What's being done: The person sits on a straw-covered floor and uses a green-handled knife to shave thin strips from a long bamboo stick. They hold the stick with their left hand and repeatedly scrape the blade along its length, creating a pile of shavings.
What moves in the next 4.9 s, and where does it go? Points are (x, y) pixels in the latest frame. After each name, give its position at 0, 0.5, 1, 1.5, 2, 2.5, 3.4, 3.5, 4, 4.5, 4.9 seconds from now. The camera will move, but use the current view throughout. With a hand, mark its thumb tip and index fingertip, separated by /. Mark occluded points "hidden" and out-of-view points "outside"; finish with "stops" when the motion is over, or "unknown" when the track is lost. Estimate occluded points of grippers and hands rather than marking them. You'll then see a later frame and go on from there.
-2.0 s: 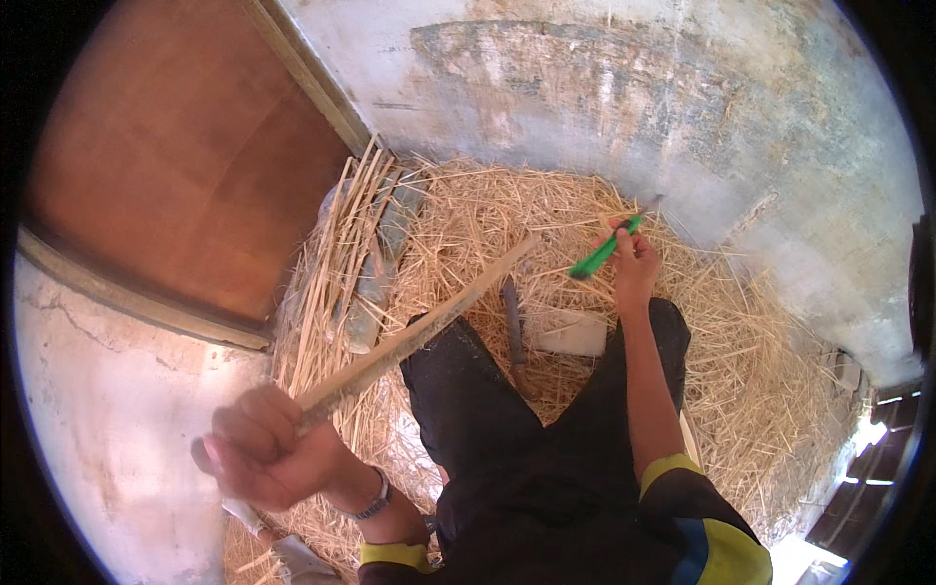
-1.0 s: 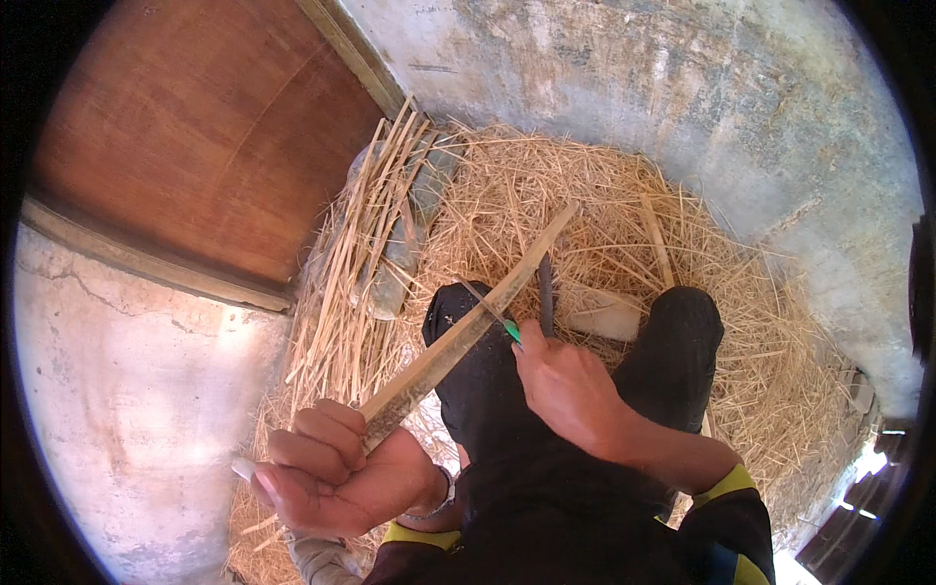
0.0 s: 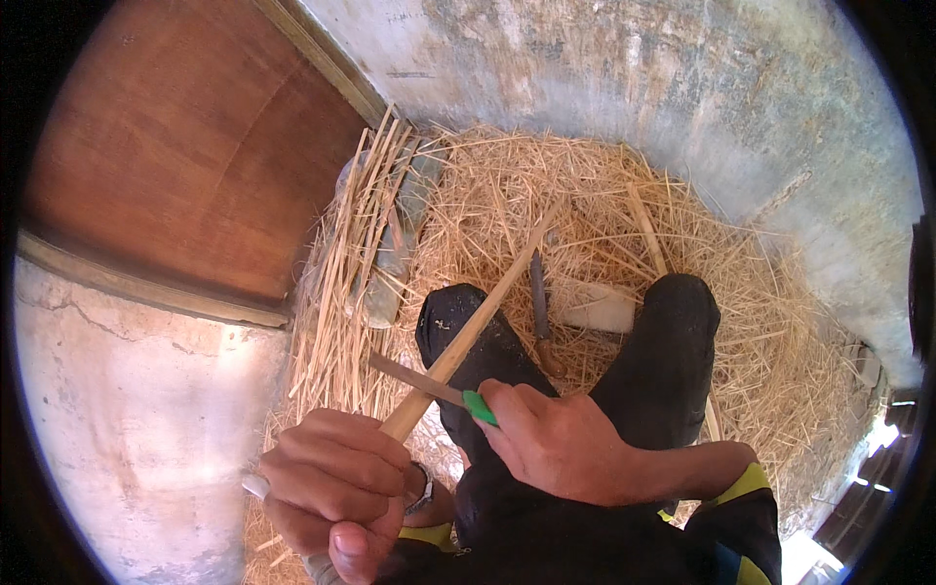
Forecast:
long bamboo stick: (471, 332) (486, 325) (489, 310) (475, 320) (491, 311) (479, 309) (484, 313) (485, 311) (494, 313) (407, 409) (407, 398)
green-handled knife: (471, 401) (545, 328) (523, 317) (477, 367) (495, 350) (490, 356) (555, 283) (531, 303) (541, 282) (535, 293) (540, 298)
left hand: (341, 527)/(343, 516) (357, 543)/(352, 522) (281, 498)/(340, 507) (298, 511)/(332, 513) (301, 501)/(335, 503) (276, 491)/(317, 499) (331, 525)/(350, 515) (345, 538)/(354, 518) (381, 529)/(370, 508) (440, 483)/(392, 496) (449, 477)/(401, 490)
right hand: (499, 407)/(513, 391) (549, 353)/(563, 346) (519, 344)/(535, 336) (491, 391)/(510, 374) (504, 375)/(525, 362) (503, 378)/(519, 362) (546, 305)/(557, 294) (530, 329)/(541, 316) (536, 303)/(548, 289) (535, 316)/(541, 297) (536, 317)/(540, 298)

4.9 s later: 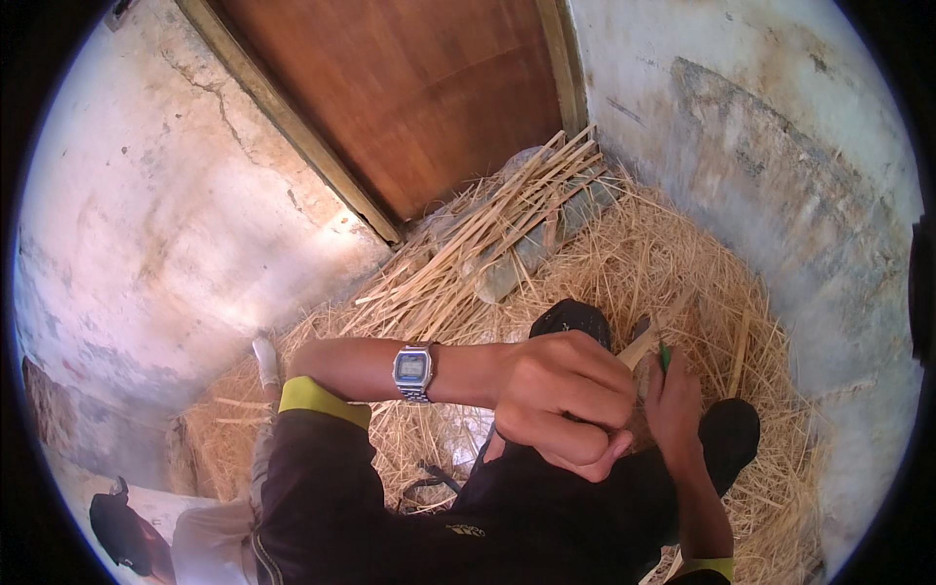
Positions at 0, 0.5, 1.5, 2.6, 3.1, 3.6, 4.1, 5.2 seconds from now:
long bamboo stick: (635, 352) (620, 332) (633, 331) (642, 332) (639, 331) (641, 324) (630, 326) (647, 327)
green-handled knife: (664, 352) (665, 350) (621, 345) (646, 356) (619, 364) (622, 340) (615, 336) (667, 329)
left hand: (628, 426)/(564, 425) (615, 394)/(555, 403) (447, 359)/(461, 391) (530, 409)/(480, 405) (512, 407)/(476, 406) (509, 372)/(472, 389) (456, 357)/(440, 374) (497, 375)/(474, 391)
right hand: (653, 365)/(663, 353) (653, 361)/(661, 350) (631, 367)/(642, 360) (635, 382)/(649, 383) (621, 380)/(635, 380) (621, 361)/(638, 362) (625, 356)/(635, 351) (658, 343)/(671, 343)

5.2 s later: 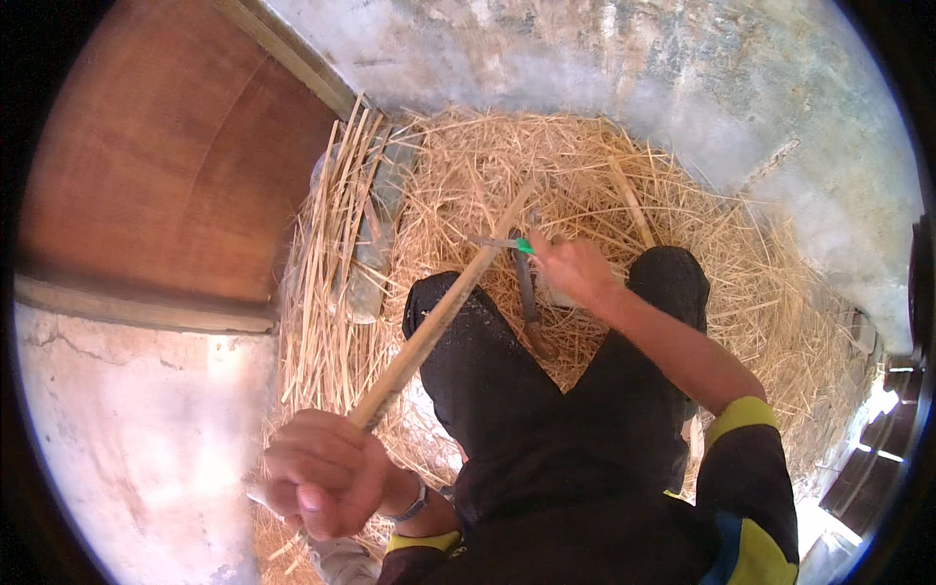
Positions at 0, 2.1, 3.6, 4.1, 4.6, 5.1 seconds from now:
green-handled knife: (522, 244) (485, 316) (485, 298) (509, 291) (490, 317) (471, 300)
left hand: (300, 499)/(319, 503) (340, 526)/(338, 513) (306, 525)/(316, 513) (403, 547)/(338, 522) (396, 531)/(330, 517) (343, 516)/(299, 496)
right hand: (523, 265)/(537, 255) (488, 369)/(510, 356) (494, 322)/(512, 310) (510, 332)/(528, 321) (507, 330)/(524, 316) (486, 317)/(502, 306)

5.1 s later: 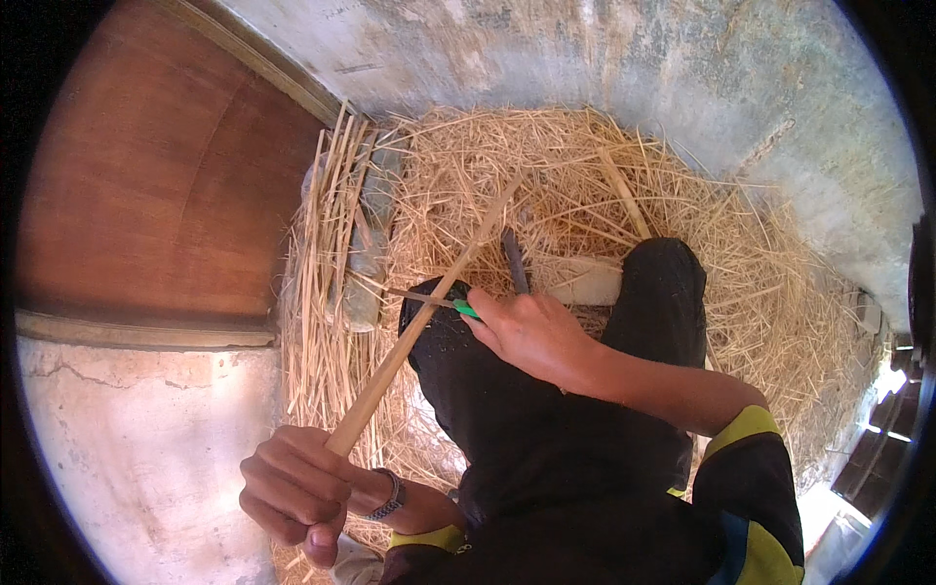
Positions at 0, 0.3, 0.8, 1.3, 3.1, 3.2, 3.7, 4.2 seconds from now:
long bamboo stick: (423, 316) (420, 322) (431, 316) (426, 333) (431, 316) (427, 326) (423, 335) (437, 330)
green-handled knife: (461, 306) (484, 300) (512, 254) (471, 306) (490, 290) (459, 325) (502, 299) (509, 284)
left hand: (331, 534)/(293, 512) (321, 536)/(296, 516) (303, 521)/(306, 513) (328, 538)/(321, 528) (287, 520)/(321, 526) (289, 526)/(315, 532) (294, 519)/(322, 527) (325, 546)/(337, 539)
right hand: (478, 322)/(494, 310) (498, 318)/(510, 303) (513, 268)/(528, 260) (478, 335)/(493, 316) (483, 320)/(504, 310) (470, 346)/(493, 333) (504, 318)/(520, 304) (509, 301)/(527, 291)

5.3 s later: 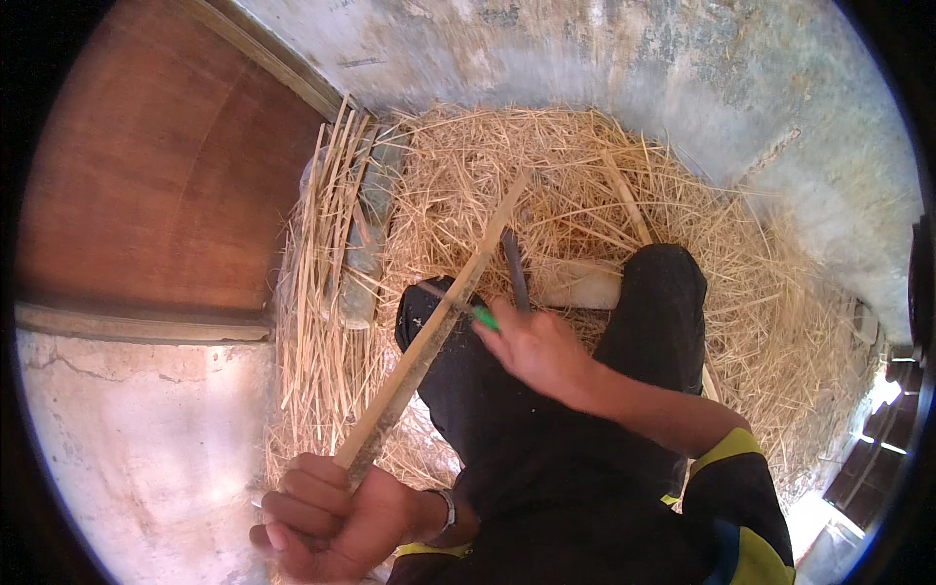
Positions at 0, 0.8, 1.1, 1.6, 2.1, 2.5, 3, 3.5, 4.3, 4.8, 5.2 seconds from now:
long bamboo stick: (437, 325) (427, 328) (426, 336) (443, 340) (436, 350) (435, 359) (440, 348) (437, 326) (423, 335) (431, 337) (441, 354)
green-handled knife: (480, 313) (481, 271) (509, 270) (497, 278) (473, 341) (458, 380) (505, 311) (515, 264) (481, 280) (482, 304) (456, 419)
left hand: (265, 525)/(309, 539) (250, 515)/(289, 519) (269, 509)/(304, 521) (295, 525)/(321, 535) (330, 557)/(345, 547) (378, 576)/(339, 558) (353, 574)/(336, 550) (311, 558)/(332, 543) (291, 545)/(318, 542) (304, 537)/(325, 534) (402, 569)/(334, 547)
right hand: (483, 330)/(502, 315) (493, 292)/(511, 278) (515, 284)/(532, 270) (503, 294)/(521, 279) (480, 368)/(488, 343) (480, 400)/(495, 382) (507, 329)/(525, 318) (511, 292)/(527, 281) (492, 295)/(507, 278) (492, 326)/(502, 309) (482, 429)/(502, 409)

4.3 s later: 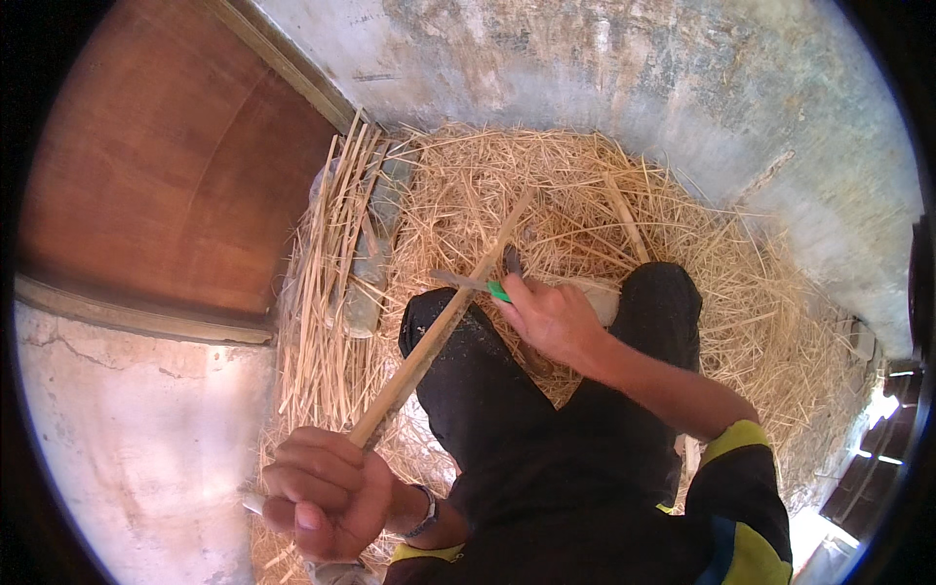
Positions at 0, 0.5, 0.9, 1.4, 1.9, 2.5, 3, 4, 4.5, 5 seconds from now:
long bamboo stick: (443, 325) (451, 324) (460, 340) (431, 353) (439, 333) (436, 334) (461, 340) (484, 333) (474, 333) (442, 338)
green-handled knife: (493, 288) (493, 308) (465, 411) (520, 325) (450, 394) (474, 368) (447, 387) (470, 364) (462, 376) (540, 346)
left hand: (302, 514)/(326, 517) (316, 505)/(335, 509) (411, 538)/(342, 522) (361, 531)/(336, 521) (268, 505)/(341, 507) (255, 478)/(324, 492) (278, 514)/(353, 519) (299, 533)/(367, 532) (296, 524)/(358, 527) (277, 515)/(337, 522)
right hand: (502, 302)/(517, 287) (502, 329)/(512, 315) (489, 422)/(509, 403) (514, 343)/(533, 331) (471, 425)/(471, 389) (482, 388)/(497, 371) (466, 414)/(485, 396) (500, 369)/(517, 350) (479, 407)/(502, 390) (535, 373)/(555, 359)

